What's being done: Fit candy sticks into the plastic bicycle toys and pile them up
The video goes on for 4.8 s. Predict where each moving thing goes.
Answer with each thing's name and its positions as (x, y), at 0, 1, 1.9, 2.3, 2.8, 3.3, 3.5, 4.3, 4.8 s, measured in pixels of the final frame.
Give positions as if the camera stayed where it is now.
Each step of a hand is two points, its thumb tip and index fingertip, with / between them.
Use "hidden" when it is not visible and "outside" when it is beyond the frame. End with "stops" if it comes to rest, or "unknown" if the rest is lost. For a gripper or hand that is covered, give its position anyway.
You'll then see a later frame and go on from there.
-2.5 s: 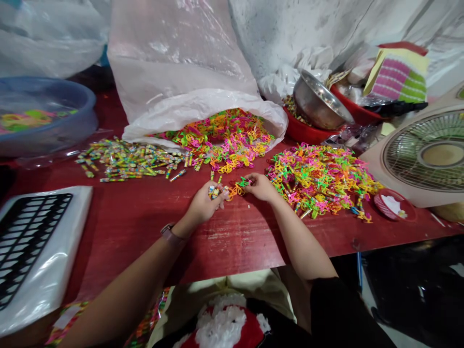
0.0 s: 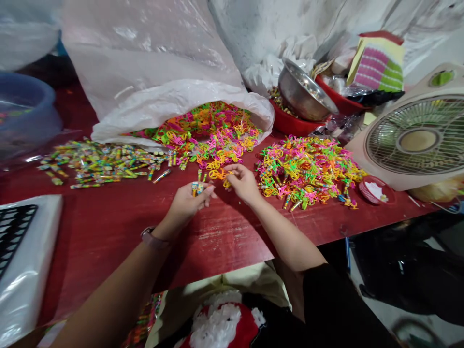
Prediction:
bunch of candy sticks: (197, 189) (196, 192) (203, 197) (191, 185) (186, 180) (198, 186) (202, 188) stops
orange plastic bicycle toy: (220, 175) (220, 177) (215, 180) (286, 132) hidden hidden hidden hidden hidden
yellow plastic bicycle toy: hidden hidden hidden hidden hidden (216, 170) (212, 173) (216, 181) (219, 187)
left hand: (216, 186)/(213, 190) (216, 188)/(213, 193) (216, 191)/(217, 190) (207, 180)/(206, 183) (201, 177)/(192, 181) unknown
right hand: (225, 175)/(224, 169) (220, 174)/(223, 176) (216, 179)/(222, 185) (287, 141)/(300, 136) (232, 162)/(227, 151) (221, 171)/(221, 169) (214, 180)/(212, 176) (216, 175)/(220, 176) (216, 181)/(220, 181)

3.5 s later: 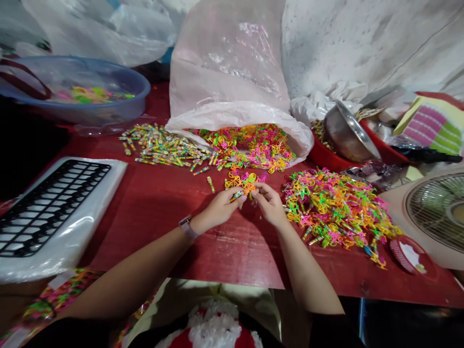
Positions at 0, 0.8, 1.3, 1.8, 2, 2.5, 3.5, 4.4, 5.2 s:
bunch of candy sticks: (236, 195) (237, 197) (237, 197) (236, 195) (235, 190) (231, 191) (224, 191) (234, 191) (239, 203)
yellow plastic bicycle toy: (250, 185) (252, 193) (254, 199) (251, 200) (262, 187) hidden hidden hidden hidden
left hand: (247, 196)/(245, 202) (248, 198)/(243, 199) (248, 199)/(241, 204) (245, 196)/(242, 201) (240, 187)/(239, 194) (211, 181)/(201, 182) (224, 196)/(221, 191) (244, 194)/(240, 195) (249, 206)/(248, 202)
right hand: (252, 192)/(248, 187) (255, 189)/(256, 190) (254, 194)/(255, 194) (247, 193)/(253, 198) (270, 185)/(272, 189) (266, 185)/(263, 173) (258, 192)/(258, 189) (258, 190)/(254, 187) (259, 194)/(258, 190)

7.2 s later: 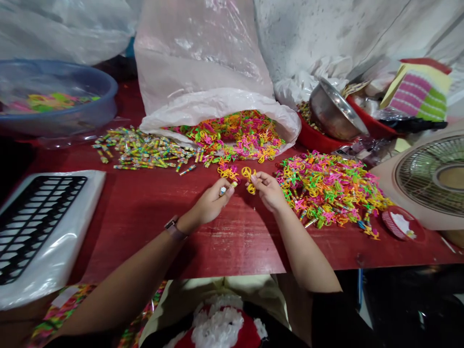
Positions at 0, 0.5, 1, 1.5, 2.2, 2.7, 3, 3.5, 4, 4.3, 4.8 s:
bunch of candy sticks: hidden hidden hidden hidden hidden hidden hidden (175, 161) (195, 160) (220, 185) (220, 188)
yellow plastic bicycle toy: (249, 180) (243, 190) (243, 190) hidden hidden hidden hidden hidden hidden hidden hidden
orange-yellow plastic bicycle toy: hidden hidden hidden hidden (233, 183) (234, 182) (237, 182) (238, 182) (244, 180) (241, 181) (236, 184)
right hand: (248, 179)/(249, 183) (243, 187)/(244, 190) (239, 186)/(247, 190) (269, 170)/(271, 163) (239, 191)/(237, 186) (243, 190)/(239, 187) (241, 189)/(243, 189) (243, 187)/(244, 181) (242, 183)/(247, 178) (244, 186)/(243, 180) (239, 190)/(239, 183)

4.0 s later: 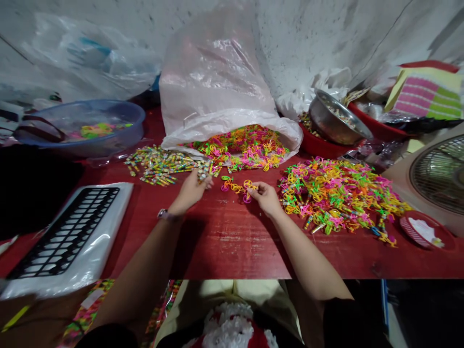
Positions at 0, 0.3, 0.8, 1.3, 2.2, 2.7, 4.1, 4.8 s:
bunch of candy sticks: (204, 170) (226, 191) (226, 194) (233, 200) (218, 181) (230, 193) stops
left hand: (211, 178)/(209, 178) (241, 196)/(235, 195) (242, 199)/(235, 197) (239, 205)/(236, 203) (229, 183)/(222, 182) (241, 196)/(238, 201) (240, 195)/(236, 196) (238, 198)/(233, 197)
right hand: (247, 189)/(251, 185) (247, 190)/(247, 186) (243, 195)/(243, 189) (240, 193)/(242, 189) (244, 192)/(241, 189) (249, 188)/(250, 192) (248, 190)/(247, 192) (249, 192)/(252, 193)

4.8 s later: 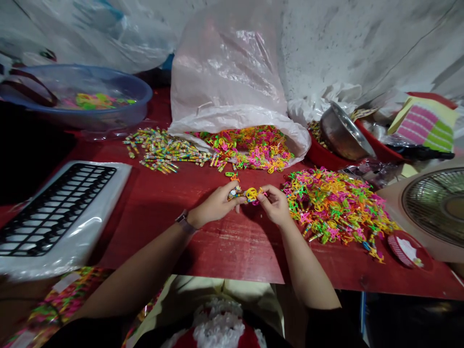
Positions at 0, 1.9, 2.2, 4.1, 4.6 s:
bunch of candy sticks: (234, 192) (223, 175) (230, 185) (236, 195) (232, 189)
left hand: (246, 198)/(240, 196) (232, 174)/(229, 183) (239, 184)/(235, 191) (248, 201)/(242, 201) (242, 192)/(236, 195)
right hand: (259, 194)/(260, 195) (247, 180)/(249, 178) (257, 190)/(257, 186) (253, 201)/(251, 192) (257, 191)/(260, 191)

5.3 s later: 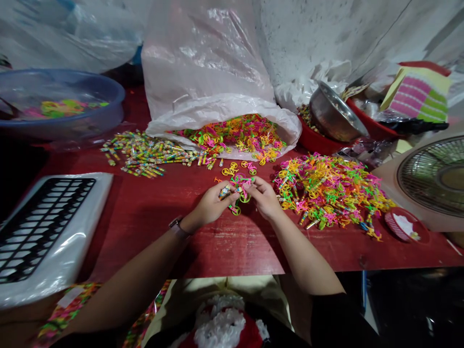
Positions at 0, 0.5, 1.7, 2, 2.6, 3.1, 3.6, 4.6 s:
bunch of candy sticks: (227, 190) (225, 193) (225, 188) (215, 179) (223, 186) (224, 188) (229, 194) (229, 195)
pink bicycle toy with green wheels: (245, 189) (244, 192) (259, 176) hidden hidden hidden hidden hidden
green plastic bicycle toy: (235, 208) (235, 208) (235, 208) (235, 208) (242, 189) (239, 191) (240, 188) (238, 186)
left hand: (242, 194)/(235, 196) (241, 196)/(236, 194) (234, 187)/(235, 189) (226, 178)/(225, 175) (232, 187)/(229, 186) (237, 188)/(229, 194) (242, 194)/(243, 195) (239, 194)/(237, 201)
right hand: (245, 184)/(246, 188) (243, 190)/(242, 186) (267, 174)/(268, 177) (304, 170)/(318, 166) (250, 190)/(247, 184) (243, 188)/(242, 186) (244, 186)/(240, 181) (243, 190)/(242, 187)

